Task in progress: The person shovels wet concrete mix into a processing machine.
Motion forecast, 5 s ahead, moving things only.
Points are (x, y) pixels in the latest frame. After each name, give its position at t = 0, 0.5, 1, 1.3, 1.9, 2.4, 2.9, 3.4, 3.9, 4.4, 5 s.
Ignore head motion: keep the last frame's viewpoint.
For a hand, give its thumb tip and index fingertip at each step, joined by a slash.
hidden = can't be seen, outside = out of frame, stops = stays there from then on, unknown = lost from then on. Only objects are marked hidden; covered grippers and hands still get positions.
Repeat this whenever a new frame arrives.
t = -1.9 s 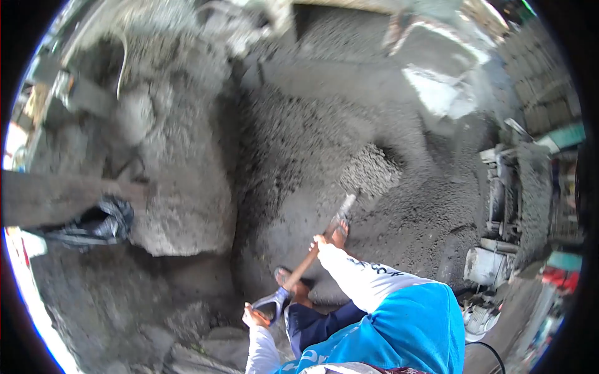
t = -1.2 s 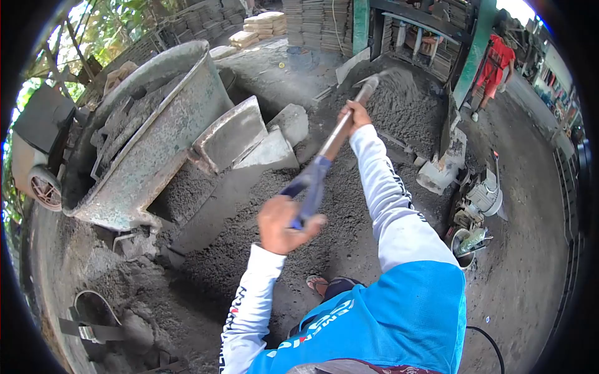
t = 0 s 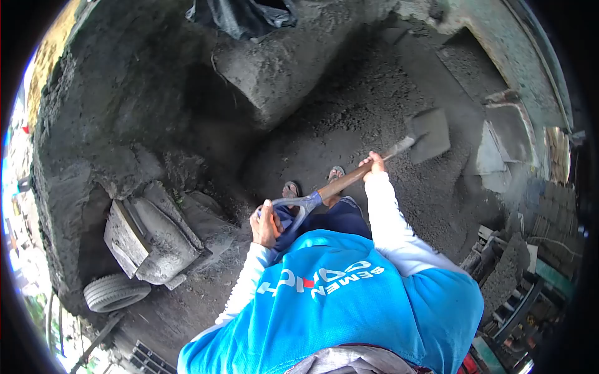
shovel with wooden shaft and blue handle: (360, 173) (246, 201) (266, 156) (287, 159) (410, 205) (524, 254) (484, 253) (389, 199) (414, 230) (436, 261) (436, 280)
left hand: (267, 202)/(271, 215) (181, 257)/(189, 266) (209, 187)/(213, 196) (227, 197)/(230, 206) (314, 172)/(311, 189) (499, 253)/(501, 240) (443, 214)/(438, 214) (408, 167)/(403, 168) (418, 172)/(406, 178) (432, 242)/(430, 241) (425, 272)/(424, 270)
right hand: (369, 152)/(370, 157) (242, 202)/(243, 205) (265, 154)/(266, 156) (283, 158)/(283, 160) (405, 194)/(405, 196) (528, 248)/(525, 248) (454, 257)/(457, 260) (387, 209)/(390, 210) (406, 313)/(416, 317) (422, 317)/(419, 316) (433, 319)/(428, 319)

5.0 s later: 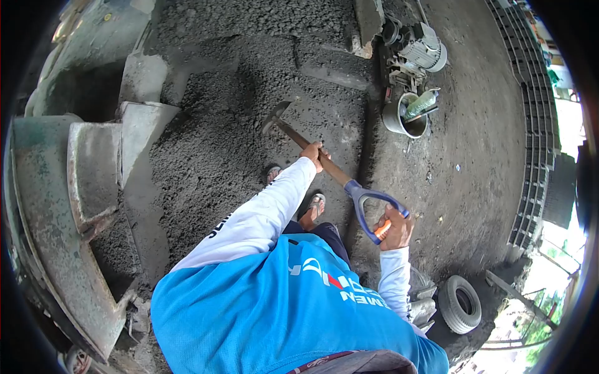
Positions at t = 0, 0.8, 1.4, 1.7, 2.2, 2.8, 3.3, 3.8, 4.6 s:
shovel with wooden shaft and blue handle: (323, 161) (317, 141) (329, 181) (316, 158) (352, 179) (362, 201) (315, 222) (301, 223) (327, 222)
left hand: (319, 144)/(317, 146) (330, 152)/(318, 151) (340, 197)/(334, 197) (328, 167)/(317, 167) (360, 187)/(356, 187) (364, 199)/(363, 200) (318, 221)/(315, 227) (304, 230)/(300, 233) (336, 200)/(327, 203)
right hand: (387, 208)/(388, 206) (351, 200)/(350, 199) (366, 245)/(365, 245) (357, 211)/(354, 210) (403, 224)/(402, 226) (409, 241)/(410, 239) (337, 297)/(338, 294) (304, 286)/(305, 286) (320, 293)/(315, 294)

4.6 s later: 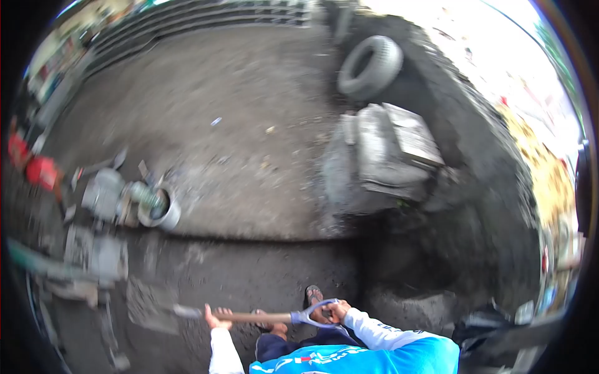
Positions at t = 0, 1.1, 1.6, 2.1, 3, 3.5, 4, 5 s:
shovel with wooden shaft and blue handle: (229, 317) (298, 238) (184, 311) (146, 341) (81, 339) (142, 333) (155, 333) (62, 301)
left hand: (212, 305)/(222, 309) (329, 248)/(328, 252) (177, 315)/(184, 316) (124, 334)/(131, 336) (66, 322)/(69, 326) (128, 329)/(133, 334) (139, 326)/(143, 332) (53, 305)/(60, 302)
right hand: (325, 308)/(326, 312) (383, 303)/(387, 298) (324, 280)/(324, 280) (257, 290)/(259, 290) (115, 339)/(122, 343) (276, 299)/(274, 298) (302, 304)/(300, 304) (76, 199)/(87, 176)

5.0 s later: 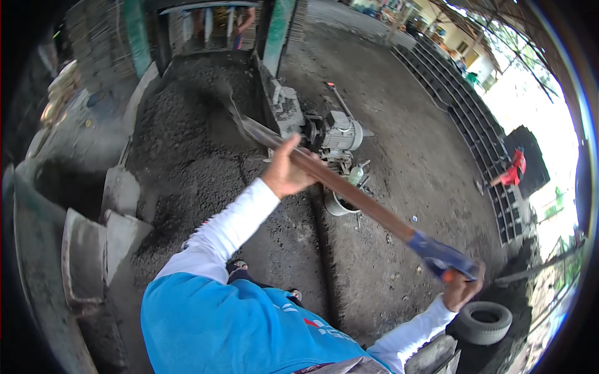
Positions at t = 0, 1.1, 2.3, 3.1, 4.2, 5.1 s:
shovel with wooden shaft and blue handle: (332, 181) (248, 119) (250, 171) (261, 307) outside (245, 345)
left hand: (294, 136)/(303, 153) (202, 107)/(220, 112) (246, 133)/(243, 136) (229, 306)/(235, 309) outside outside
right hand: (464, 266)/(469, 262) (361, 122)/(369, 117) (304, 259)/(303, 257) (339, 259)/(338, 258) (220, 335)/(220, 332) (234, 342)/(239, 340)

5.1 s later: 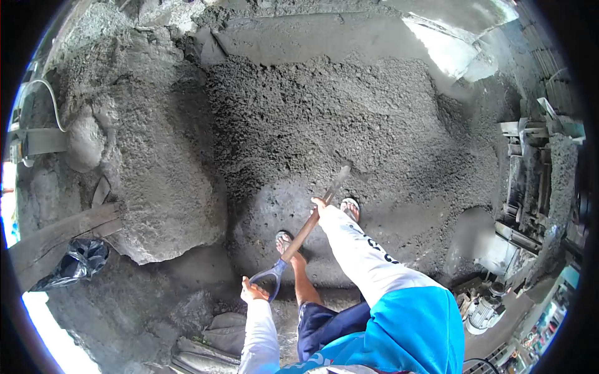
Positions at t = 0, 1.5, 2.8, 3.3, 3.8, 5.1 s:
shovel with wooden shaft and blue handle: (314, 218) (273, 287) (458, 302) (289, 287) (344, 251) (486, 339)
left hand: (242, 277)/(252, 288) (231, 352)/(237, 353) (291, 351)/(295, 347) (229, 344)/(238, 344) (280, 307)/(287, 314) outside
right hand: (313, 197)/(315, 204) (261, 294)/(263, 296) (466, 266)/(463, 269) (281, 280)/(281, 281) (337, 241)/(338, 242) (540, 271)/(531, 272)

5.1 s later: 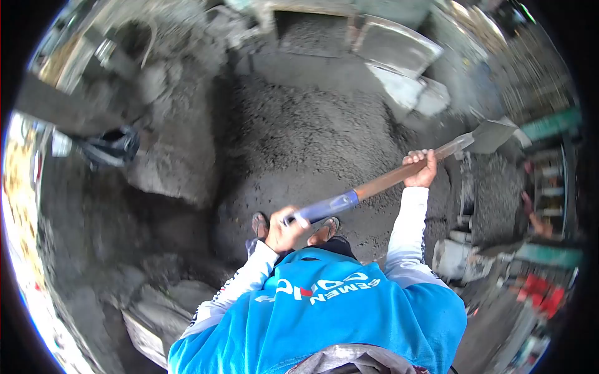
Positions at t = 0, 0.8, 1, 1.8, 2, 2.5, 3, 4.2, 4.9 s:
shovel with wooden shaft and blue handle: (393, 177) (223, 244) (218, 220) (261, 191) (308, 174) (466, 98) (447, 152) (243, 169) (281, 172)
left hand: (306, 222)/(304, 222) (190, 311)/(199, 312) (188, 276)/(195, 278) (191, 245)/(196, 255) (214, 213)/(219, 225) (389, 61)/(379, 69) (347, 178)/(349, 162) (205, 243)/(211, 249) (211, 260)/(215, 263)
right hand: (428, 152)/(423, 157) (216, 256)/(219, 259) (214, 223)/(216, 228) (256, 188)/(257, 192) (297, 171)/(299, 175) (480, 99)/(478, 102) (472, 150)/(469, 153) (236, 155)/(238, 160) (271, 162)/(272, 166)

